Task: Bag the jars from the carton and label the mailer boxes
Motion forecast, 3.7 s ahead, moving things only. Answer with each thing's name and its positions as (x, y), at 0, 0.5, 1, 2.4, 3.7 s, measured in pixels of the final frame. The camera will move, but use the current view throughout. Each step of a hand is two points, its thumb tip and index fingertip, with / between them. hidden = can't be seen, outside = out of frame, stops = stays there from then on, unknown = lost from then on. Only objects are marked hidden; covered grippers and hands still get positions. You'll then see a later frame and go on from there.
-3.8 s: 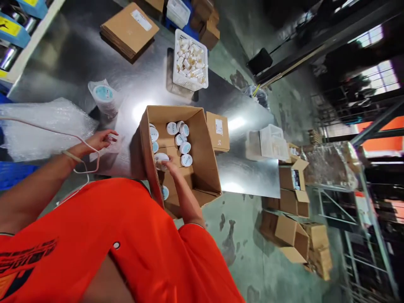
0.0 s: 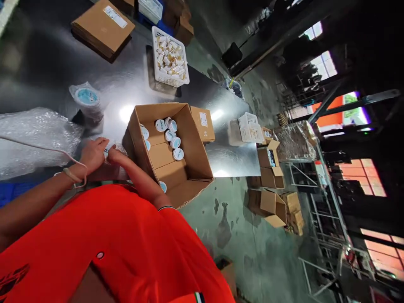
jar with white logo lid: (144, 133) (144, 133) (146, 128) (112, 150) (114, 155)

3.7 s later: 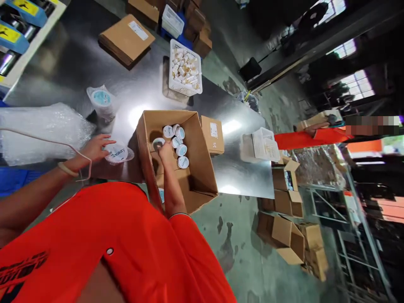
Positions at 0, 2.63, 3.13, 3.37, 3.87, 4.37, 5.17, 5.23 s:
bubble wrap bag: (119, 155) hidden (76, 89) stops
jar with blue label: (162, 195) hidden (76, 86) stops
stack of blue-label jars: (183, 162) (183, 162) (179, 161) (177, 160) (168, 142) (105, 142) (69, 155) (70, 155)
bubble wrap bag: hidden hidden hidden hidden (42, 130) (43, 130) (40, 129) (26, 129)

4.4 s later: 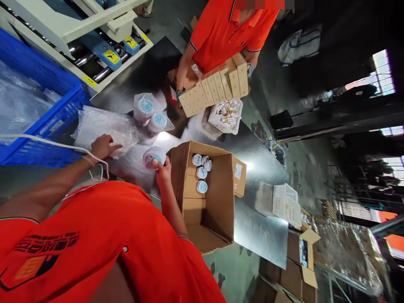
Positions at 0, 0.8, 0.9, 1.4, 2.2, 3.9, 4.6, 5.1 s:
stack of blue-label jars: (153, 158) (118, 156) (118, 156) (148, 144) (157, 157) hidden (145, 157) (148, 157)
bubble wrap bag: (109, 131) (108, 131) (101, 129) (130, 154) (157, 150) (149, 163) (145, 159) (149, 160)
left hand: (119, 145)/(112, 145) (84, 124)/(87, 109) (76, 117)/(77, 100) (122, 140)/(125, 140) (161, 170)/(172, 169) (145, 158)/(153, 155) (144, 154)/(149, 148) (148, 155)/(151, 147)
right hand: (154, 159)/(159, 158) (117, 158)/(117, 152) (117, 158)/(117, 152) (150, 145)/(147, 142) (155, 162)/(153, 158) unknown

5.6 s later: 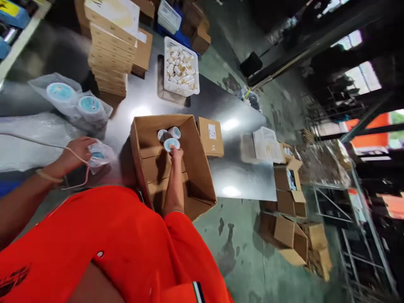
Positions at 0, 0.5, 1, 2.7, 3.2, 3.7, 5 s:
bubble wrap bag: (100, 157) (100, 156) (94, 157) (92, 158) (94, 159) (87, 161) (54, 48)
stack of blue-label jars: (172, 146) (101, 148) (95, 152) (93, 157) (96, 160) hidden hidden
jar with white logo lid and blue label: (175, 132) (175, 132) (175, 132) (158, 130) (177, 124) (88, 161) (58, 51)
left hand: (89, 150)/(96, 142) (85, 156)/(94, 141) (90, 159)/(87, 141) (86, 160)/(86, 141) (84, 163)/(88, 143) (78, 166)/(85, 145) (27, 33)/(28, 0)
right hand: (172, 144)/(172, 143) (98, 151)/(97, 146) (90, 153)/(92, 153) (153, 130)/(155, 124) (172, 131)/(173, 124) (89, 161)/(93, 157) (87, 67)/(81, 70)

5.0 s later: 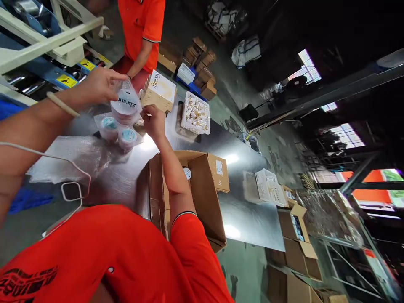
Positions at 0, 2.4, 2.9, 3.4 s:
bubble wrap bag: (126, 101) (131, 120) stops
jar with white logo lid and blue label: (126, 102) (130, 120) stops
stack of white-lidded jars: hidden hidden (173, 172) (101, 157)
left hand: (120, 96)/(125, 78) (94, 162)/(88, 165) (73, 163)/(83, 155) (74, 158)/(70, 162)

